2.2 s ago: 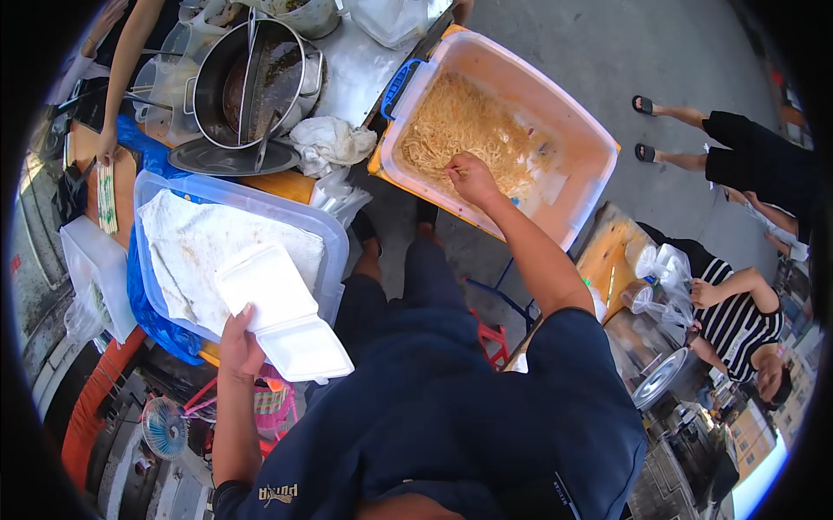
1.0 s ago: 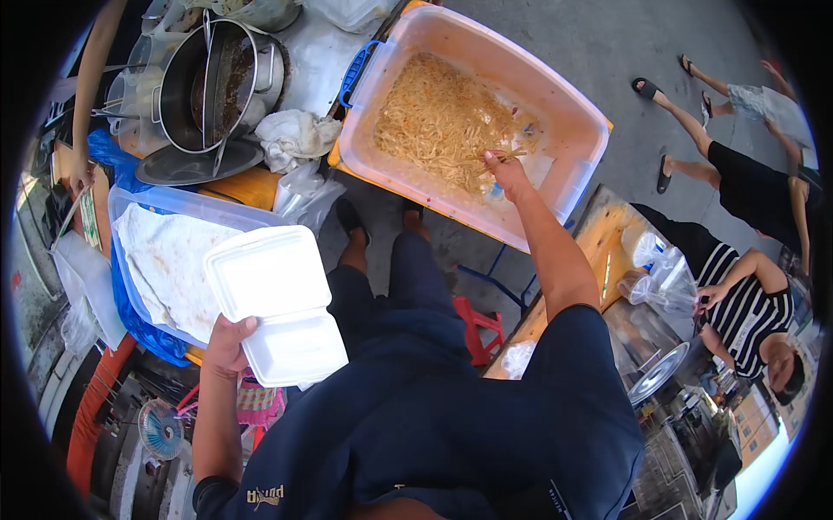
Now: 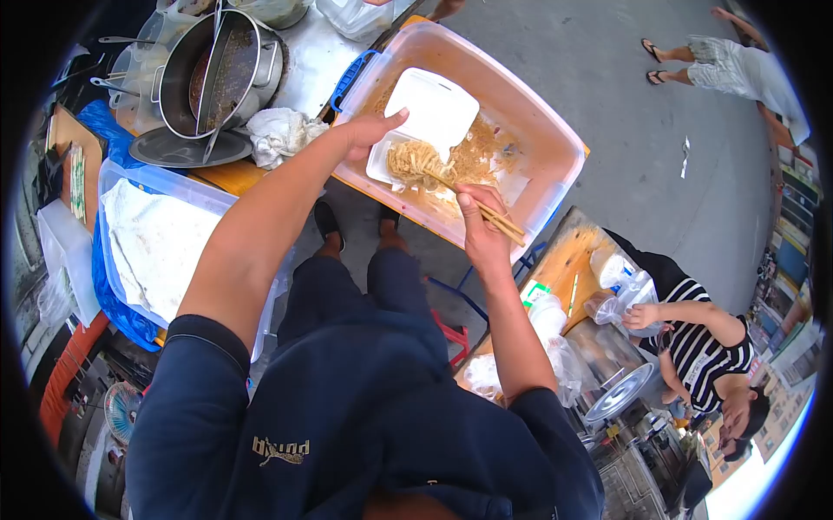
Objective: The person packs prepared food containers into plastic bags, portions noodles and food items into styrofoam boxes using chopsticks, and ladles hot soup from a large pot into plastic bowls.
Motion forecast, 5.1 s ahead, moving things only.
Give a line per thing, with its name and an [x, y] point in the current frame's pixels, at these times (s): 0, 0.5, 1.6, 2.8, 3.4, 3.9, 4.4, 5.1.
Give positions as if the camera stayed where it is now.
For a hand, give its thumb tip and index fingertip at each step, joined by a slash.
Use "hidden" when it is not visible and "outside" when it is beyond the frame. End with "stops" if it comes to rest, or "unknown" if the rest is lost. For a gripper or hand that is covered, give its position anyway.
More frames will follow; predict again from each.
white foam clamshell box: [422, 130] [421, 112] [354, 92] [346, 110] [312, 145] [285, 154] [259, 165] [185, 112]
pair of long wooden chopsticks: [479, 208] [503, 153] [482, 194] [465, 202] [495, 219] [501, 233] [418, 280] [550, 248]
left hand: [413, 108]/[417, 122] [395, 81]/[412, 102] [314, 64]/[354, 80] [286, 92]/[363, 97] [224, 134]/[328, 119] unknown
right hand: [469, 192]/[465, 185] [509, 151]/[507, 152] [489, 180]/[485, 182] [480, 186]/[476, 182] [536, 215]/[528, 204] [543, 225]/[531, 209] [494, 307]/[472, 268] [586, 244]/[564, 231]

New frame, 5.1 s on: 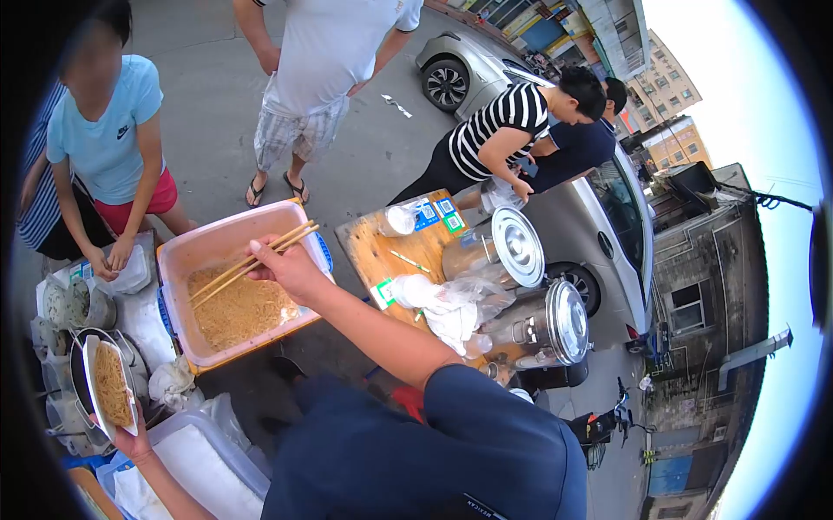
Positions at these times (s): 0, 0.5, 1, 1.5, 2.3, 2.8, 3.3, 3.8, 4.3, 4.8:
pair of long wooden chopsticks: [254, 263] [212, 325] [215, 331] hidden hidden hidden hidden hidden hidden hidden
translucent bin lid with white towel: [189, 478] [189, 478] [189, 478] [189, 478] [189, 478] [189, 478] [189, 478] [195, 497] [193, 488] [255, 351]
right hand: [258, 242]/[252, 251] [210, 324]/[211, 323] [227, 337]/[220, 325] [267, 460]/[269, 456] [314, 463]/[316, 466] [328, 446]/[332, 448] [308, 465]/[309, 463] [273, 516]/[269, 513] [283, 502]/[261, 486] [373, 385]/[351, 368]

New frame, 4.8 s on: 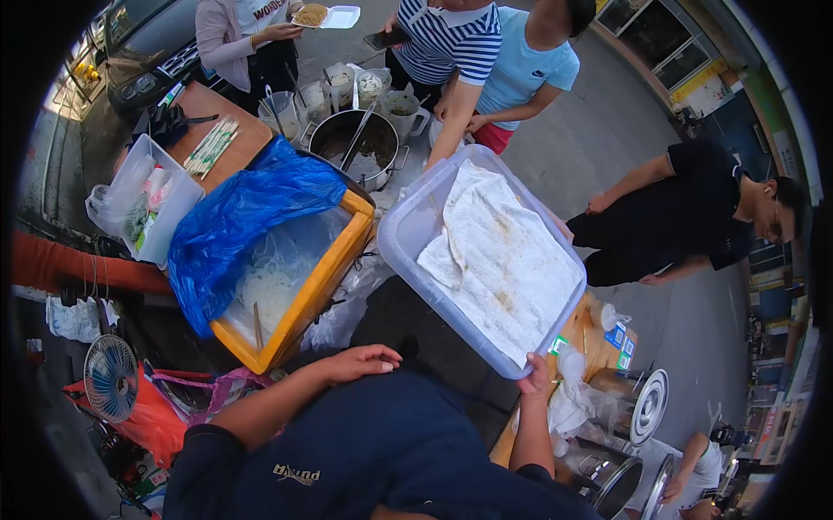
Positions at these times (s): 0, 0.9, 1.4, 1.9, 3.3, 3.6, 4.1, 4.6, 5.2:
white foam clamshell box: hidden hidden hidden hidden hidden hidden [307, 392] [412, 306] [324, 213]
translucent bin lid with white towel: [484, 260] [428, 245] [312, 249] [281, 291] [282, 268] stops
red plastic bag: [150, 422] [150, 422] [150, 422] [146, 401] hidden hidden hidden hidden hidden
left hand: [393, 365]/[404, 360] [373, 374]/[378, 366] [151, 443]/[159, 439] [126, 401]/[125, 398] [181, 386]/[191, 373] [251, 418]/[258, 401] [283, 393]/[283, 375] [411, 298]/[415, 289] [323, 216]/[327, 216]
right hand: [531, 354]/[526, 334] [507, 321]/[496, 300] [358, 320]/[358, 303] [228, 355]/[244, 332] [175, 402]/[176, 374] [325, 416]/[332, 399] [571, 474]/[577, 481] [527, 386]/[528, 383] [457, 232]/[457, 224]

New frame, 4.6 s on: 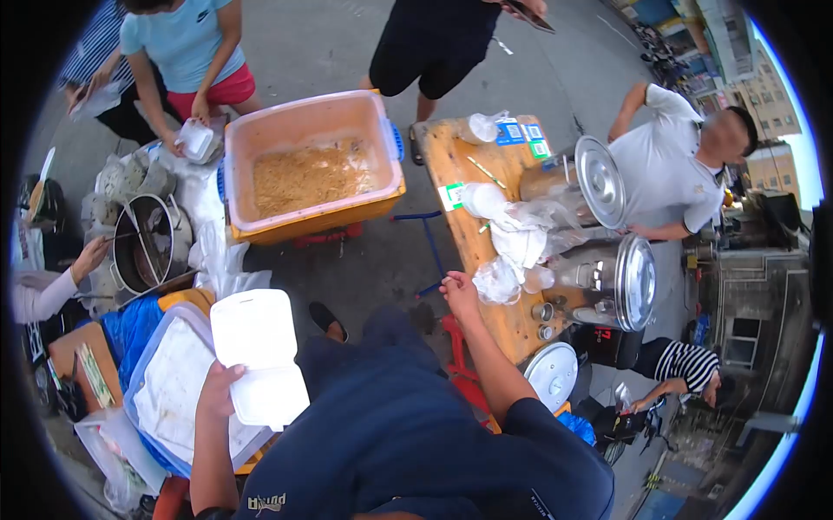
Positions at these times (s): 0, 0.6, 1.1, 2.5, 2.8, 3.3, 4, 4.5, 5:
white foam clamshell box: [259, 360] [167, 343] [166, 345] [199, 195] [247, 170] [254, 170] [239, 173] [237, 180] [226, 187]
pair of long wooden chopsticks: hidden [265, 203] [323, 144] [308, 135] [298, 115] [282, 182] [303, 140] [250, 168] [318, 140]
left hand: [246, 365]/[252, 337] [167, 349]/[172, 339] [167, 348]/[174, 340] [196, 194]/[200, 201] [234, 168]/[245, 170] [230, 173]/[252, 172] [210, 187]/[237, 175] [206, 192]/[239, 178] [196, 202]/[230, 187]
right hand: [450, 276]/[449, 270] [269, 207]/[265, 199] [313, 143]/[318, 147] [305, 128]/[301, 133] [284, 124]/[281, 126] [274, 180]/[270, 175] [309, 129]/[304, 134] [247, 171]/[241, 166] [312, 133]/[313, 135]

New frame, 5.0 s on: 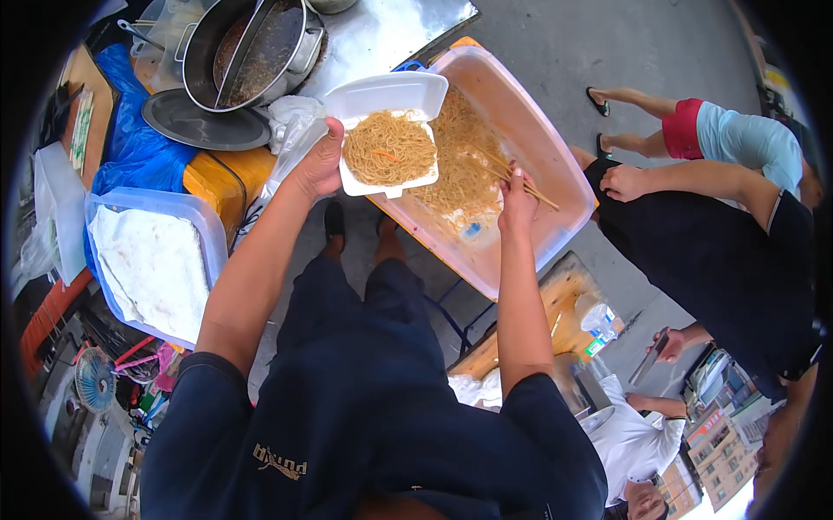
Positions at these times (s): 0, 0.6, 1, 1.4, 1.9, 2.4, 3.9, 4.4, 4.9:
white foam clamshell box: [387, 130] [353, 134] [362, 147] [394, 182] [367, 192] [367, 197] outside hidden hidden
pair of long wooden chopsticks: [515, 178] [499, 176] [492, 248] [514, 231] [424, 342] [496, 285] hidden hidden hidden
translucent bin lid with white towel: [156, 266] [156, 266] [156, 266] [156, 266] [156, 266] [156, 266] [156, 266] [172, 266] [431, 171]
left hand: [332, 116]/[392, 120] [303, 131]/[359, 120] [316, 133]/[388, 128] [332, 150]/[415, 151] [310, 161]/[400, 157] [309, 166]/[399, 160] outside [66, 252]/[71, 224] [157, 303]/[153, 293]
right hand: [522, 166]/[519, 164] [514, 173]/[511, 170] [497, 240]/[495, 222] [542, 235]/[528, 223] [408, 328]/[415, 307] [504, 266]/[499, 253] [266, 289]/[270, 273] [218, 297]/[215, 273] [524, 279]/[527, 255]

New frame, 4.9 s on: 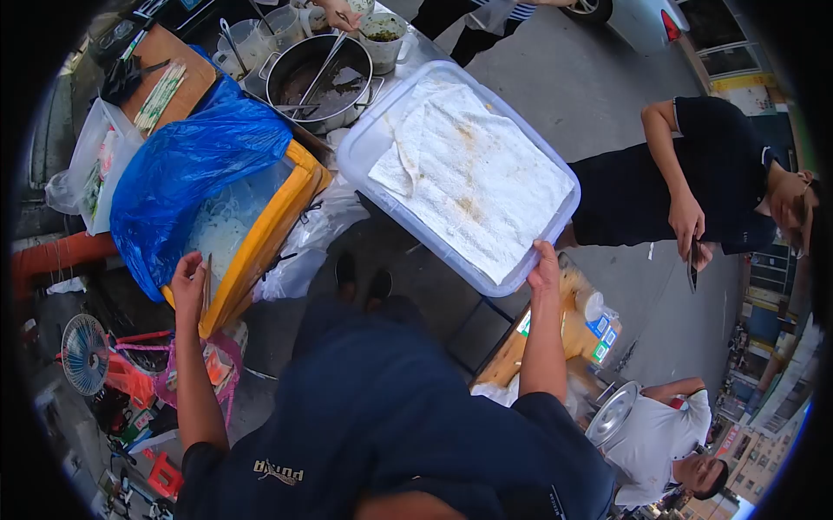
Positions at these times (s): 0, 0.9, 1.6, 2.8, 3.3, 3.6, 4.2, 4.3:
white foam clamshell box: hidden hidden hidden hidden [106, 449] [119, 364] [132, 196] [130, 188]
translucent bin lid with white towel: [459, 177] [487, 172] stops
blue plastic sheet: [182, 169] [182, 169] [182, 169] [182, 169] [182, 169] [182, 169] [173, 190] [169, 191]
red plastic bag: hidden [115, 413] [126, 361] [120, 361] [96, 370] stops
pair of wooden chopsticks: [208, 279] [208, 279] hidden hidden [213, 281] [208, 271] [198, 229] [197, 223]
left hand: [203, 262]/[200, 253] [135, 376]/[133, 371] [125, 366]/[125, 363] [141, 381]/[139, 374] [107, 462]/[108, 460] [103, 340]/[109, 325] [99, 204]/[109, 194] [98, 194]/[107, 186]
right hand: [536, 240]/[534, 226] [328, 252]/[330, 239] [196, 295]/[205, 282] [196, 292]/[200, 287] [214, 284]/[211, 285] [201, 271]/[197, 271] [189, 223]/[188, 218] [189, 228]/[190, 225]

